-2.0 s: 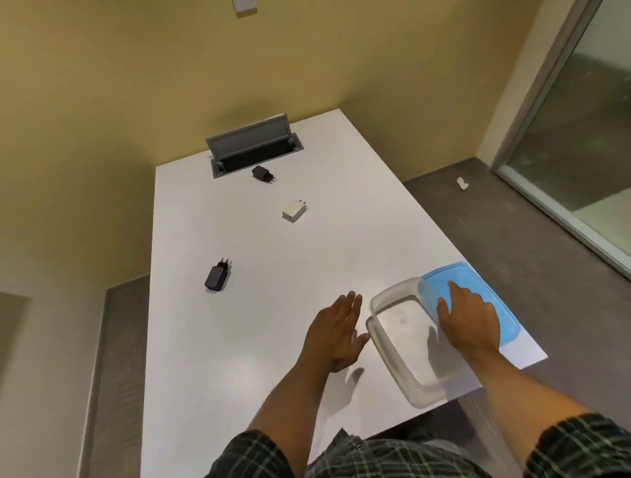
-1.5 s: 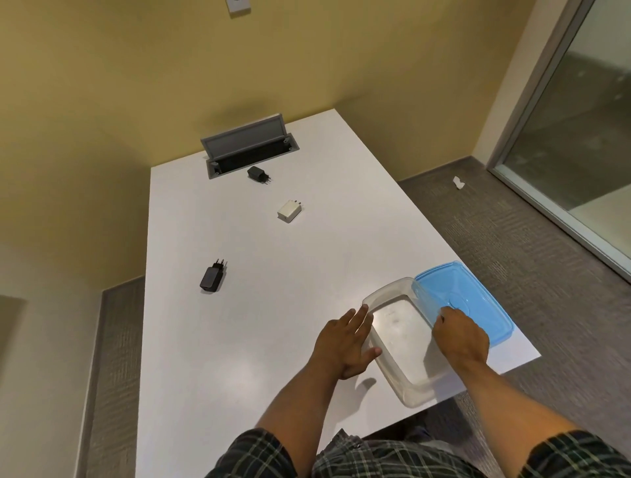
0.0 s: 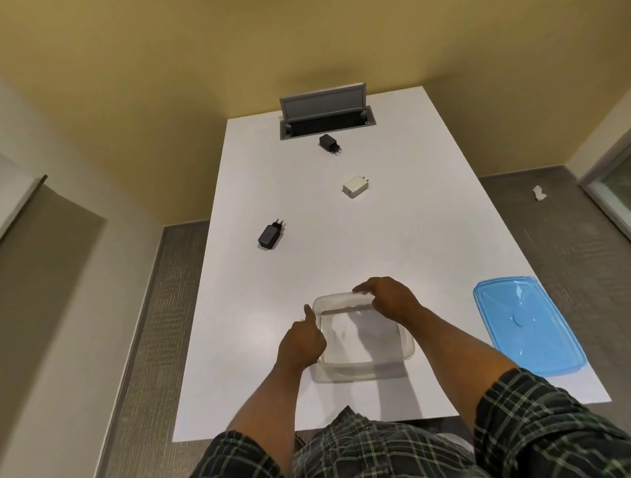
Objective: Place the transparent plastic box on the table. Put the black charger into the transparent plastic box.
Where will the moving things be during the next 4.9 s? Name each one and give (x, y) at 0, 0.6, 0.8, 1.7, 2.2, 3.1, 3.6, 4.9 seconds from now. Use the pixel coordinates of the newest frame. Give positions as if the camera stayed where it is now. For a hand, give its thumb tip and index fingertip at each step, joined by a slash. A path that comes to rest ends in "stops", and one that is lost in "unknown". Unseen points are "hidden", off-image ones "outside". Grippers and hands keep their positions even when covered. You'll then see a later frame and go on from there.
black charger: (270, 235) (270, 235) (270, 235) (274, 225) (277, 232) (325, 264) (348, 322) (339, 319)
left hand: (310, 334)/(303, 306) (304, 302)/(298, 314) (301, 292)/(294, 299) (285, 248)/(274, 225) (275, 246)/(270, 230) (330, 278)/(319, 269) (351, 330)/(344, 312) (349, 341)/(342, 318)
right hand: (385, 300)/(356, 291) (365, 269)/(363, 261) (368, 258)/(370, 244) (354, 246)/(352, 232) (347, 250)/(351, 231) (396, 273)/(395, 269) (397, 311)/(400, 274) (397, 309)/(400, 274)

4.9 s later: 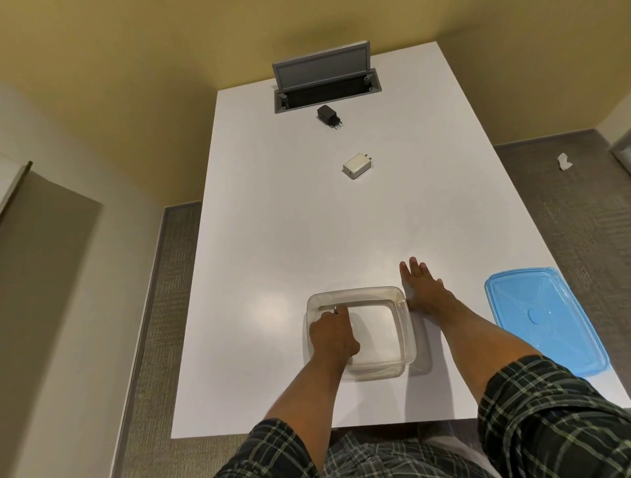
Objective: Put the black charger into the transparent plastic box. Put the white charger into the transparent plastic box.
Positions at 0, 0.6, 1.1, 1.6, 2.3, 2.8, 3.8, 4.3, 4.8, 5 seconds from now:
black charger: (335, 317) (333, 331) stops
white charger: (357, 166) (357, 166) (357, 166) (357, 166) (356, 160) (361, 171) (354, 237) (348, 295) (357, 327) (358, 322)
left hand: (346, 341)/(339, 314) (329, 259)/(323, 263) (319, 232)/(309, 216) (317, 230)/(306, 217) (322, 226)/(307, 207) (319, 229)/(307, 212) (287, 304)/(276, 283) unknown
right hand: (399, 304)/(404, 266) (398, 287)/(400, 251) (401, 249)/(403, 258) (371, 209)/(373, 204) (339, 169)/(348, 153) (351, 182)/(350, 180) (349, 250)/(343, 231) (348, 313)/(339, 287) (351, 336)/(350, 313) (354, 334)/(353, 314)

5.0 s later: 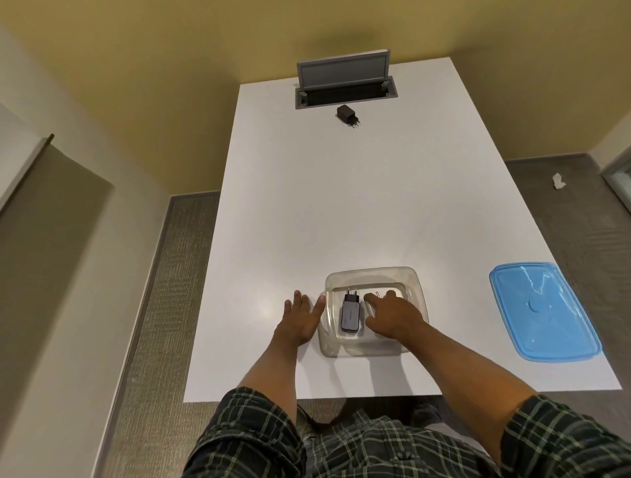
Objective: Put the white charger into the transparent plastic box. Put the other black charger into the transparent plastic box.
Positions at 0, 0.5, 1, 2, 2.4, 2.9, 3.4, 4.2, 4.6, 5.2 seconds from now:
white charger: (371, 309) (364, 316) (362, 318) (366, 323) stops
black charger: (347, 115) (347, 115) (347, 115) (347, 115) (347, 115) (347, 115) (347, 115) (338, 121) (334, 132) (350, 177)
left hand: (323, 300)/(310, 298) (323, 309)/(313, 307) (325, 306)/(311, 305) (320, 254)/(308, 236) (322, 219)/(311, 209) (328, 203)/(317, 194) (325, 186)/(317, 175) (328, 176)/(320, 164) (327, 176)/(319, 165) (324, 210)/(321, 199)
right hand: (369, 316)/(367, 300) (358, 328)/(364, 301) (360, 329)/(364, 303) (360, 239)/(361, 230) (363, 216)/(364, 199) (350, 168)/(358, 157) (331, 162)/(347, 132) (327, 155)/(336, 127) (330, 159)/(334, 144) (357, 191)/(360, 174)

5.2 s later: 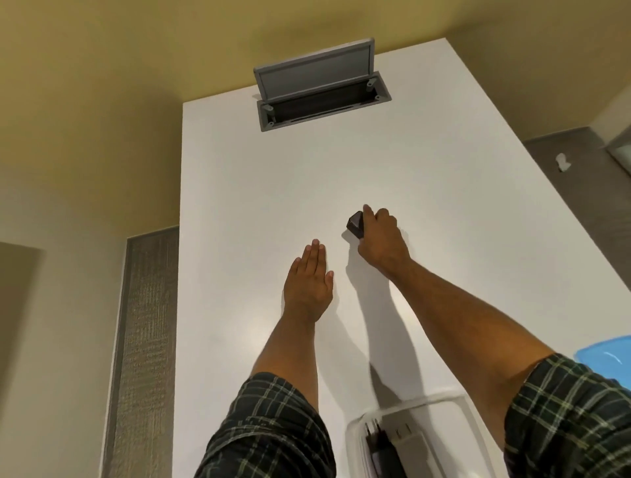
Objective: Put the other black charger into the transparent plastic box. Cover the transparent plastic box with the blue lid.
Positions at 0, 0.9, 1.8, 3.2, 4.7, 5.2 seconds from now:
black charger: (357, 225) (435, 405) (459, 473) (454, 453) stops
blue plastic lid: (608, 359) (608, 359) (608, 359) (608, 359) (536, 350) (472, 303)
left hand: (326, 275)/(317, 253) (331, 467)/(310, 417) (344, 472)/(317, 429) (436, 398)/(427, 415) outside/(589, 365) (487, 337)/(487, 341)
right hand: (369, 245)/(369, 216) (457, 427)/(434, 393) (505, 460)/(483, 465) (561, 408)/(555, 403) outside (610, 394)/(601, 372)

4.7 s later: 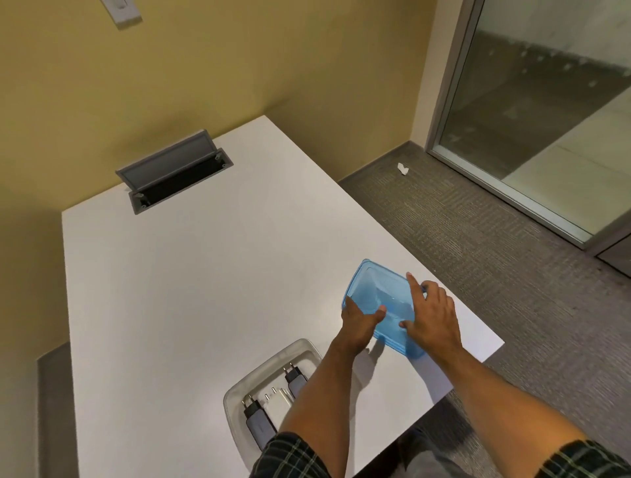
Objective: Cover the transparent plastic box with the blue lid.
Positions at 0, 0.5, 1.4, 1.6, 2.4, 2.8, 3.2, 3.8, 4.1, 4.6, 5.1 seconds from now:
blue plastic lid: (385, 306) (320, 294) (268, 388) (277, 394) (283, 399) stops
left hand: (392, 303)/(366, 293) (285, 298)/(288, 301) (227, 410)/(213, 411) (234, 426)/(217, 414) (260, 445)/(231, 409) (264, 471)/(215, 394) (264, 473)/(217, 394) (265, 477)/(216, 396) (267, 472)/(213, 395) (264, 471)/(220, 389) (264, 472)/(219, 390)
right hand: (398, 329)/(413, 280) (356, 303)/(338, 290) (289, 367)/(287, 343) (290, 366)/(291, 352) (302, 369)/(300, 342) (321, 402)/(294, 352) (333, 412)/(298, 341) (340, 418)/(301, 345) (324, 408)/(299, 357) (299, 345)/(318, 348) (312, 385)/(309, 354)

